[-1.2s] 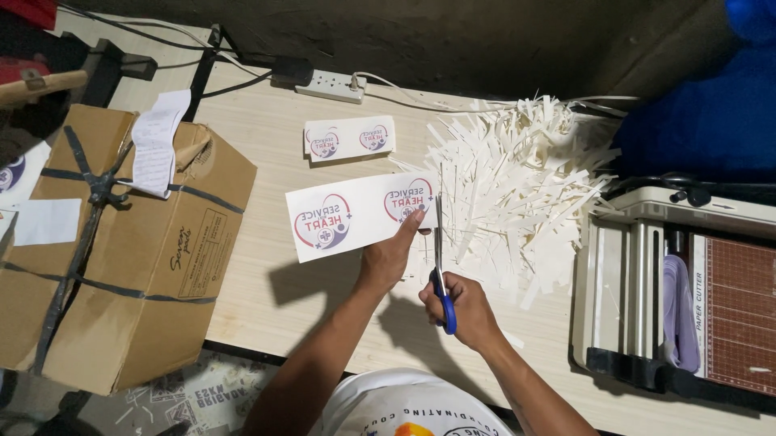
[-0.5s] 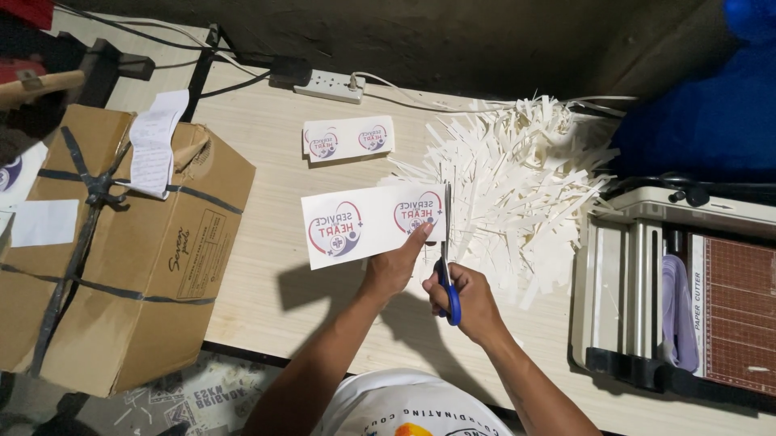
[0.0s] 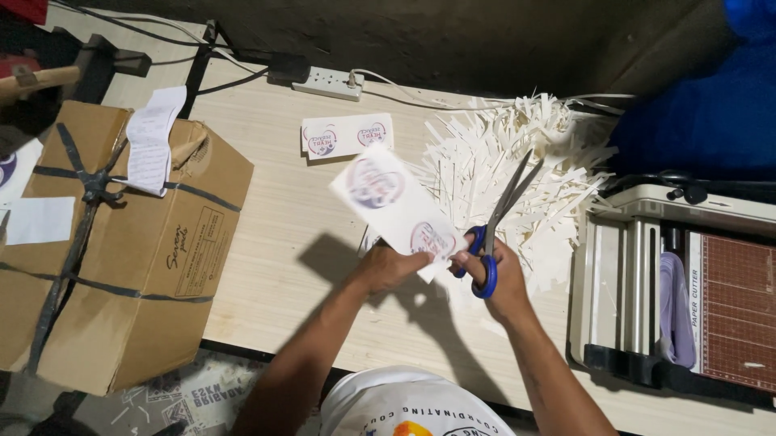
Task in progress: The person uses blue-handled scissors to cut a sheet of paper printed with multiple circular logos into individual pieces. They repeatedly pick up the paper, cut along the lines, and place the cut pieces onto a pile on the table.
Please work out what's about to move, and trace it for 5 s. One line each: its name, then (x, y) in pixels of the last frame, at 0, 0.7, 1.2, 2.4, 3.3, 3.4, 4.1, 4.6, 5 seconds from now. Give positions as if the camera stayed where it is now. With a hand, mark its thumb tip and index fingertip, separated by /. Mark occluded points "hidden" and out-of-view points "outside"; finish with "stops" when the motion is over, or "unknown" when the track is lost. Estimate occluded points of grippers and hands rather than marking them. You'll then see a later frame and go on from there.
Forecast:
blue-handled scissors: (491, 230) (456, 248) (440, 266) (443, 251) (455, 236) (455, 236) (466, 222) (471, 218) (473, 214)
white paper sheet with two large logos: (400, 212) (408, 163) (404, 144) (418, 162) (431, 179) (431, 179) (440, 191) (444, 197) (445, 204)
left hand: (430, 258)/(429, 243) (420, 219)/(411, 206) (418, 200)/(410, 187) (426, 217)/(419, 197) (435, 233)/(429, 213) (435, 233)/(428, 214) (439, 246)/(436, 227) (442, 252)/(436, 232) (443, 255)/(438, 235)
right hand: (458, 254)/(459, 247) (432, 275)/(437, 271) (422, 292)/(425, 291) (423, 275)/(428, 281) (431, 259)/(434, 266) (431, 259)/(436, 268) (440, 245)/(440, 249) (443, 241)/(443, 244) (447, 238)/(450, 246)

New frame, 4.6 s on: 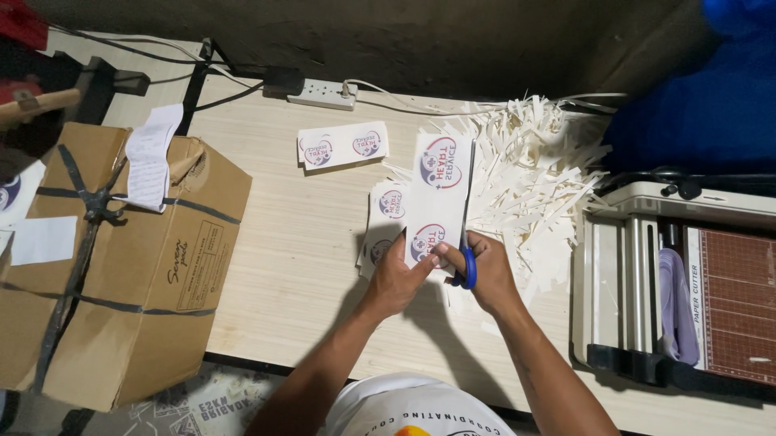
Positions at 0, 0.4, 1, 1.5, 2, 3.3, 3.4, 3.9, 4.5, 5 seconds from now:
blue-handled scissors: (464, 220) (467, 217) (528, 219) (486, 233) (443, 277) (441, 274) (442, 271) (468, 251) (478, 236) (435, 284)
white paper sheet with two large logos: (436, 201) (438, 207) (449, 253) (405, 248) (361, 224) (367, 226) (372, 228) (385, 224) (433, 201) (394, 162)
left hand: (436, 255)/(431, 236) (438, 259)/(433, 238) (407, 274)/(401, 249) (435, 275)/(430, 253) (414, 220)/(408, 215) (421, 225)/(418, 221) (424, 230)/(421, 226) (429, 251)/(424, 245) (439, 250)/(432, 239) (409, 215)/(402, 202)
right hand: (438, 245)/(438, 248) (442, 241)/(445, 249) (492, 242)/(498, 235) (456, 258)/(456, 257) (425, 307)/(429, 302) (423, 297)/(429, 305) (424, 295)/(430, 302) (444, 273)/(447, 275) (449, 262)/(453, 261) (420, 313)/(424, 309)

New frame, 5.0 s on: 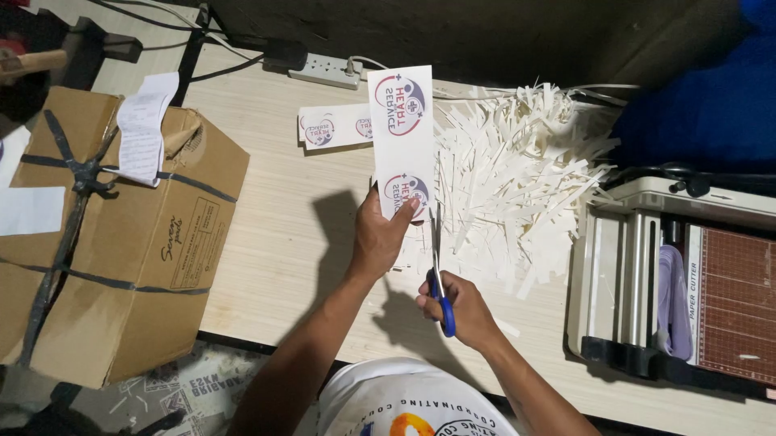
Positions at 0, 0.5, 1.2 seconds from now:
blue-handled scissors: (436, 271) (438, 266) (445, 257)
white paper sheet with two large logos: (403, 144) (408, 145) (425, 166)
left hand: (415, 200)/(408, 187) (419, 202)/(411, 187) (431, 218)/(425, 206)
right hand: (420, 300)/(424, 296) (425, 293)/(425, 295) (424, 279)/(429, 284)

